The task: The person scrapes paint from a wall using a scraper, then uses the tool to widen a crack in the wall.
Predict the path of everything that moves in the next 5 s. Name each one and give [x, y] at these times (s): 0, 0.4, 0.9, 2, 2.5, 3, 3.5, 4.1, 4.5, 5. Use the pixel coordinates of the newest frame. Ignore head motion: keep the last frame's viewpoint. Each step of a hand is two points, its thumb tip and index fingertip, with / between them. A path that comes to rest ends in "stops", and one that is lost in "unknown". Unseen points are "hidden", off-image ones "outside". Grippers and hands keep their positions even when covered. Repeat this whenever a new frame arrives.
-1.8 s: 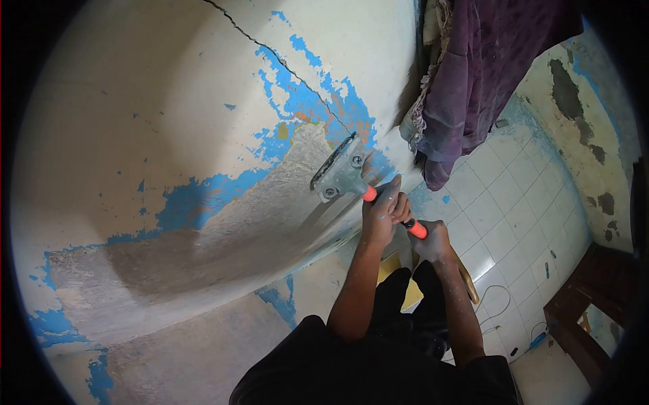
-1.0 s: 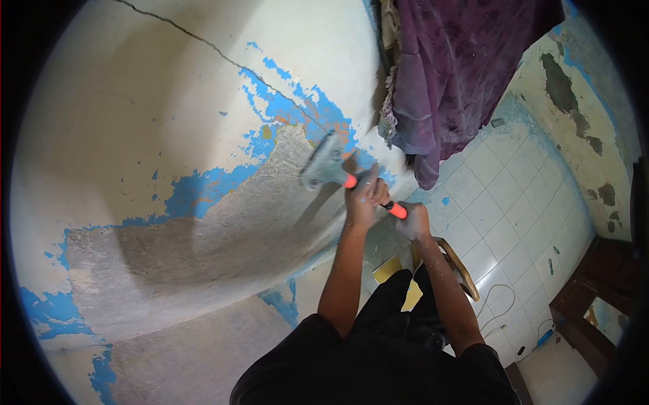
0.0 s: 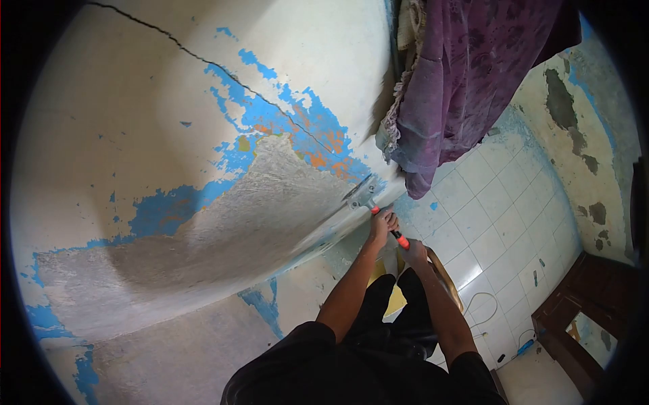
metal scraper with orange and black handle: [373, 208] [358, 194] [374, 209] [340, 199] [327, 192] [322, 202] [322, 191] [325, 199] [325, 189] [335, 185]
left hand: [391, 204]/[384, 219] [382, 189]/[373, 209] [390, 207]/[385, 221] [366, 195]/[363, 215] [357, 196]/[351, 229] [351, 207]/[345, 238] [350, 202]/[339, 236] [356, 208]/[346, 245] [360, 200]/[348, 239] [367, 189]/[357, 226]
right hand: [402, 247]/[405, 245] [389, 231]/[391, 227] [400, 249]/[406, 249] [387, 251]/[392, 253] [390, 265]/[397, 267] [381, 284]/[390, 286] [372, 288]/[383, 292] [391, 291]/[397, 293] [392, 278]/[401, 285] [392, 266]/[401, 272]

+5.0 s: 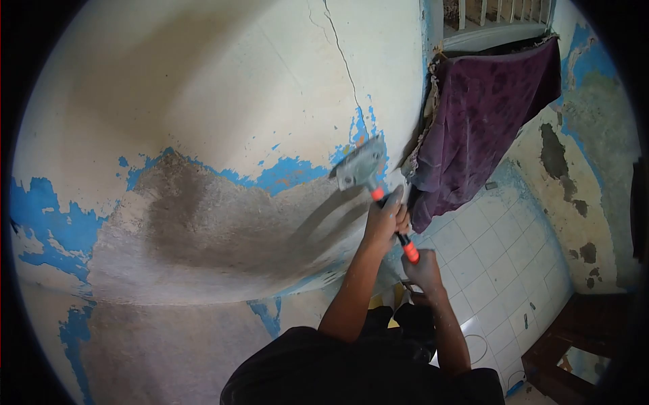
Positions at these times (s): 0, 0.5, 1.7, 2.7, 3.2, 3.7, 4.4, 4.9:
metal scraper with orange and black handle: [376, 192] [379, 190] [377, 193] [364, 202] [362, 204] [372, 201] [378, 194] [381, 188]
left hand: [401, 190]/[392, 212] [405, 185]/[395, 208] [404, 193]/[394, 212] [389, 201]/[378, 222] [390, 200]/[381, 222] [399, 192]/[388, 217] [402, 191]/[396, 209] [404, 184]/[398, 207]
right hand: [406, 258]/[411, 265] [412, 257]/[417, 262] [395, 271]/[403, 276] [356, 295]/[367, 303] [368, 296]/[377, 303] [391, 280]/[398, 286] [410, 260]/[415, 263] [415, 255]/[420, 259]

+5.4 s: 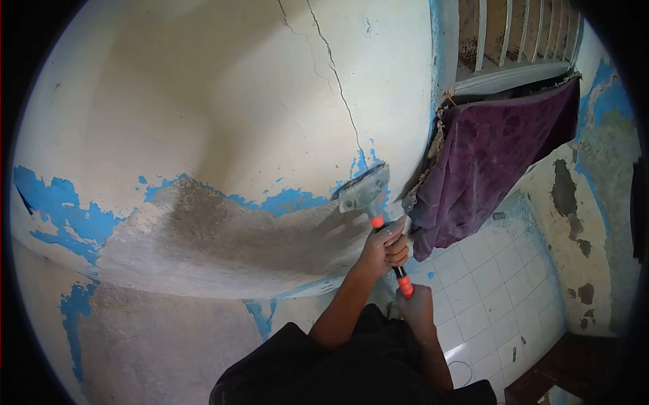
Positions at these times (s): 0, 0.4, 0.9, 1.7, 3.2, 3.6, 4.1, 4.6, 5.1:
metal scraper with orange and black handle: [376, 220] [377, 220] [373, 228] [356, 240] [349, 245] [355, 232] [355, 234] [355, 241] [354, 240]
left hand: [397, 222]/[386, 243] [398, 223]/[385, 242] [394, 228]/[383, 247] [373, 240]/[366, 256] [366, 245]/[357, 263] [371, 236]/[359, 254] [373, 238]/[362, 256] [373, 250]/[360, 265] [371, 244]/[360, 260]
right hand: [403, 290]/[406, 297] [401, 289]/[406, 296] [400, 294]/[405, 301] [381, 295]/[387, 299] [377, 299]/[383, 301] [373, 289]/[382, 295] [377, 295]/[384, 300] [373, 306]/[379, 312] [373, 299]/[378, 303]

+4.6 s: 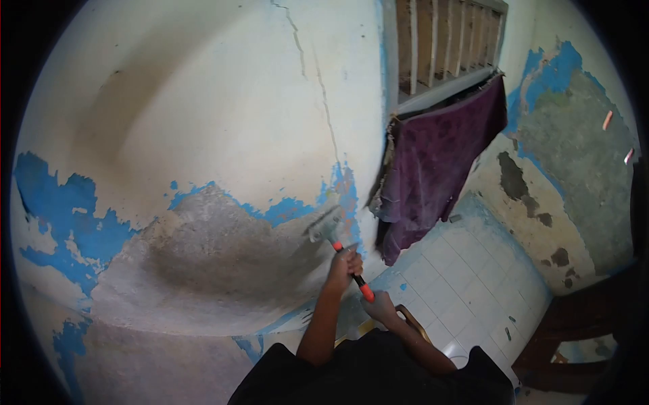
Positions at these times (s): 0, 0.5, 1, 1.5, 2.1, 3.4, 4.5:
left hand: [355, 246]/[347, 261] [353, 241]/[346, 256] [354, 245]/[349, 257] [355, 246]/[350, 261] [349, 248]/[344, 262] [361, 234]/[354, 248] [361, 233]/[353, 249]
right hand: [364, 300]/[371, 305] [362, 293]/[368, 297] [366, 292]/[371, 296] [367, 294]/[373, 299] [361, 298]/[366, 301] [368, 283]/[373, 289] [367, 281]/[373, 287]

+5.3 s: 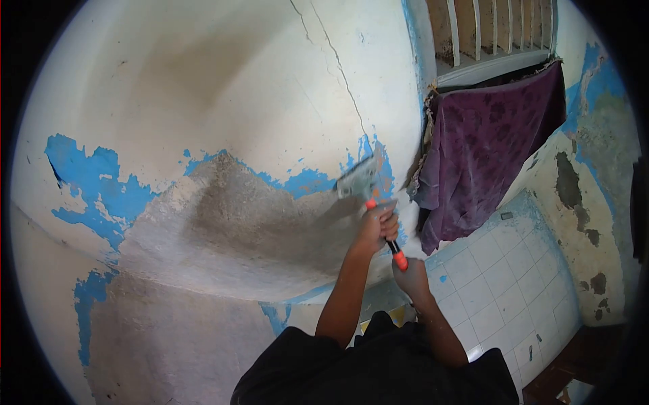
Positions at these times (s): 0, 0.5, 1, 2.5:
metal scraper with orange and black handle: [370, 204] [367, 207] [367, 211] [349, 228]
left hand: [391, 202]/[379, 220] [389, 202]/[378, 221] [386, 211]/[377, 228] [351, 226]/[362, 237]
right hand: [396, 262]/[400, 268] [397, 262]/[402, 268] [398, 265]/[403, 271] [374, 275]/[380, 279]

